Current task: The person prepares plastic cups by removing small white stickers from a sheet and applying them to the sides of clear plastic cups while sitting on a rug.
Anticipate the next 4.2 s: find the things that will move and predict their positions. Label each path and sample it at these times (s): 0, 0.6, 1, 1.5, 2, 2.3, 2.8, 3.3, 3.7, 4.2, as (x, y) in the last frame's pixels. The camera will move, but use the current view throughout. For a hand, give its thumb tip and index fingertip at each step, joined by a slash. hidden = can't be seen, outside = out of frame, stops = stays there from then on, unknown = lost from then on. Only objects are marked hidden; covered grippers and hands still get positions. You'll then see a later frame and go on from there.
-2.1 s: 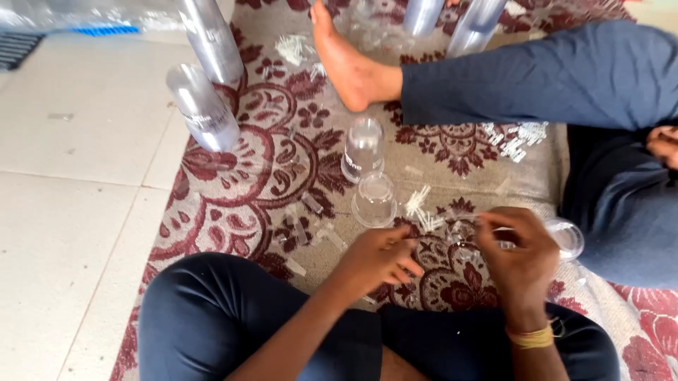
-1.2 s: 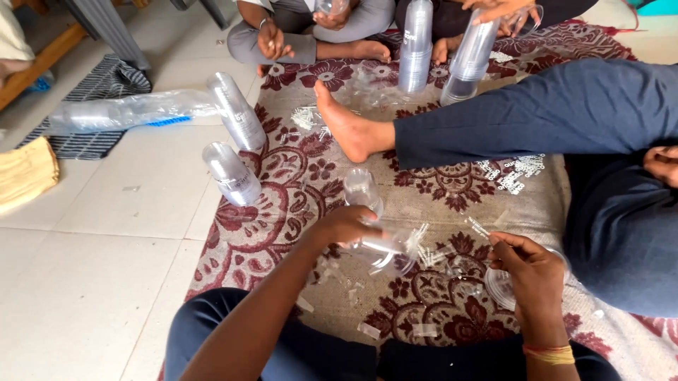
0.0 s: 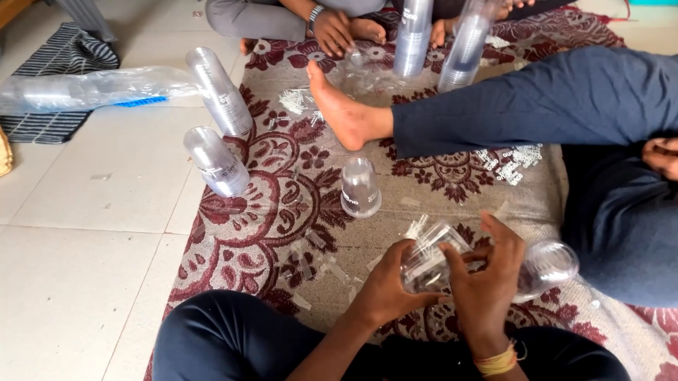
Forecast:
clear plastic cup: (432, 258) (417, 242) (421, 243) (420, 251) stops
small white text sticker: (476, 211) (462, 236) (433, 253) (428, 258) stops
left hand: (442, 297)/(411, 241) (425, 273)/(407, 233) (431, 280)/(405, 225) (393, 243)/(399, 234) (399, 245)/(404, 235) (401, 246)/(402, 234) stops
right hand: (444, 247)/(487, 215) (536, 236)/(477, 249) (505, 236)/(442, 261) (491, 239)/(437, 261) (483, 240)/(434, 262) (480, 241)/(434, 261) (478, 241)/(434, 260) (477, 243)/(433, 262) stops

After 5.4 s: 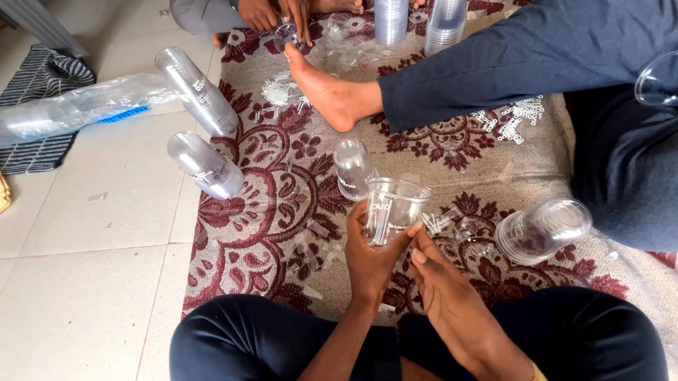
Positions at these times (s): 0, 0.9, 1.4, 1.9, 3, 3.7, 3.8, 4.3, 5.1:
clear plastic cup: (392, 213) (402, 232) (406, 236) (411, 229) (411, 228) (410, 231) (408, 232) (397, 235) (408, 236)
small white text sticker: (398, 226) hidden hidden (404, 224) (408, 235) (415, 231) (414, 231) (403, 233) (417, 234)
left hand: (413, 230)/(371, 202) (395, 226)/(399, 220) (376, 223)/(392, 212) (377, 226)/(388, 206) (383, 227)/(382, 208) (397, 231)/(404, 219) (396, 228)/(403, 219) (385, 225)/(396, 222) (397, 229)/(404, 221)
right hand: (421, 250)/(420, 234) (426, 240)/(427, 219) (419, 243)/(425, 224) (420, 238)/(443, 202) (422, 239)/(430, 228) (427, 236)/(432, 234) (425, 236)/(431, 232) (407, 240)/(415, 239) (434, 235)/(441, 220)

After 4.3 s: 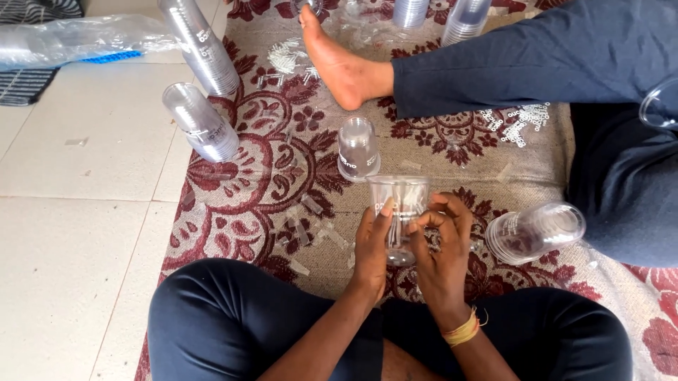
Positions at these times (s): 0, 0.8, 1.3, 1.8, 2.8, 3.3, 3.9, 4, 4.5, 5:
clear plastic cup: (399, 218) (409, 221) (410, 221) (410, 221) (416, 223) (407, 222) (397, 217) (394, 215) (399, 218) (379, 211)
small white text sticker: (406, 217) (419, 220) (419, 220) (418, 219) (419, 222) (412, 225) (410, 222) (407, 218) (413, 218) (392, 206)
left hand: (389, 207)/(397, 206) (401, 212)/(405, 206) (400, 215)/(403, 204) (399, 214)/(405, 205) (398, 212)/(419, 204) (395, 213)/(406, 201) (393, 214)/(392, 206) (390, 210)/(390, 203) (393, 213)/(394, 202) (373, 203)/(374, 202)
right hand: (409, 224)/(417, 224) (436, 223)/(444, 208) (436, 221)/(443, 194) (437, 220)/(443, 196) (434, 225)/(443, 220) (429, 237)/(430, 230) (409, 240)/(416, 239) (416, 237)/(420, 229) (424, 229)/(428, 225) (377, 261)/(377, 260)

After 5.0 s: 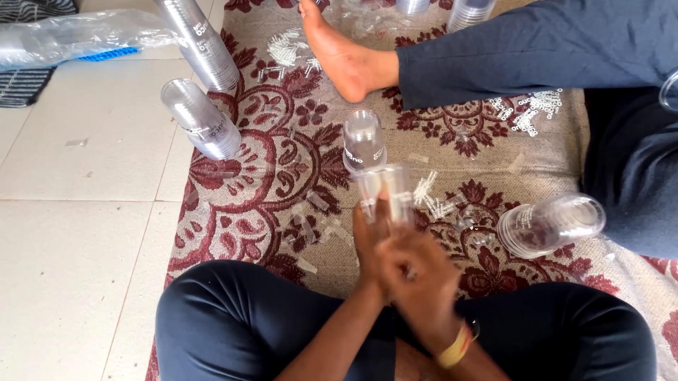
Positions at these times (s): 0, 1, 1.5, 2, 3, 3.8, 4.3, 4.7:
clear plastic cup: (386, 203) (393, 191) (561, 173) (566, 216) stops
left hand: (381, 195)/(382, 194) (368, 182)/(408, 174) (559, 212)/(631, 192) (445, 226)/(433, 205) (396, 202)/(397, 210) (375, 205)/(369, 182) (350, 204)/(368, 167) (361, 208)/(340, 213)
right hand: (386, 254)/(386, 253) (506, 207)/(505, 185) (406, 219)/(408, 220) (426, 218)/(422, 232) (477, 209)/(421, 216) (441, 182)/(436, 184) (437, 187)/(436, 189) (425, 199)/(435, 202)

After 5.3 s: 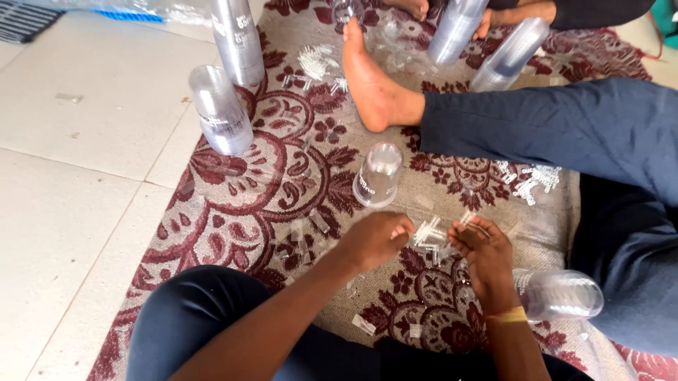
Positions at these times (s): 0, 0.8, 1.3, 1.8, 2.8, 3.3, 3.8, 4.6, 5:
small white text sticker: (466, 219) (474, 246) (477, 245) (438, 255) (473, 246) (446, 251) (449, 241) (431, 248) (439, 253)
left hand: (408, 237)/(409, 235) (420, 289)/(431, 262) (429, 272)/(433, 246) (419, 277)/(450, 217) (332, 236)/(324, 232) (399, 245)/(399, 242) (411, 235)/(409, 237) (428, 249)/(433, 243) (430, 243)/(432, 243)
right hand: (464, 228)/(465, 221) (470, 256)/(471, 252) (480, 255)/(481, 242) (458, 259)/(444, 262) (476, 250)/(472, 253) (455, 258)/(448, 260) (450, 254)/(445, 250) (435, 259)/(438, 251) (453, 256)/(454, 245)

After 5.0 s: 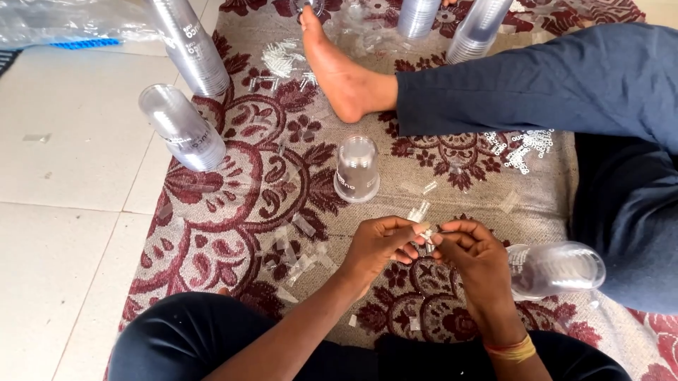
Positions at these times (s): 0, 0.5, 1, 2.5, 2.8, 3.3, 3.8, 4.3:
small white text sticker: (428, 239) (433, 238) (423, 229) (448, 257) stops
left hand: (416, 231)/(421, 230) (423, 229)/(430, 217) (416, 227)/(418, 219) (436, 253)/(441, 252) stops
right hand: (443, 240)/(444, 228) (459, 235)/(450, 225) (440, 242)/(438, 230) (463, 248)/(447, 242) stops

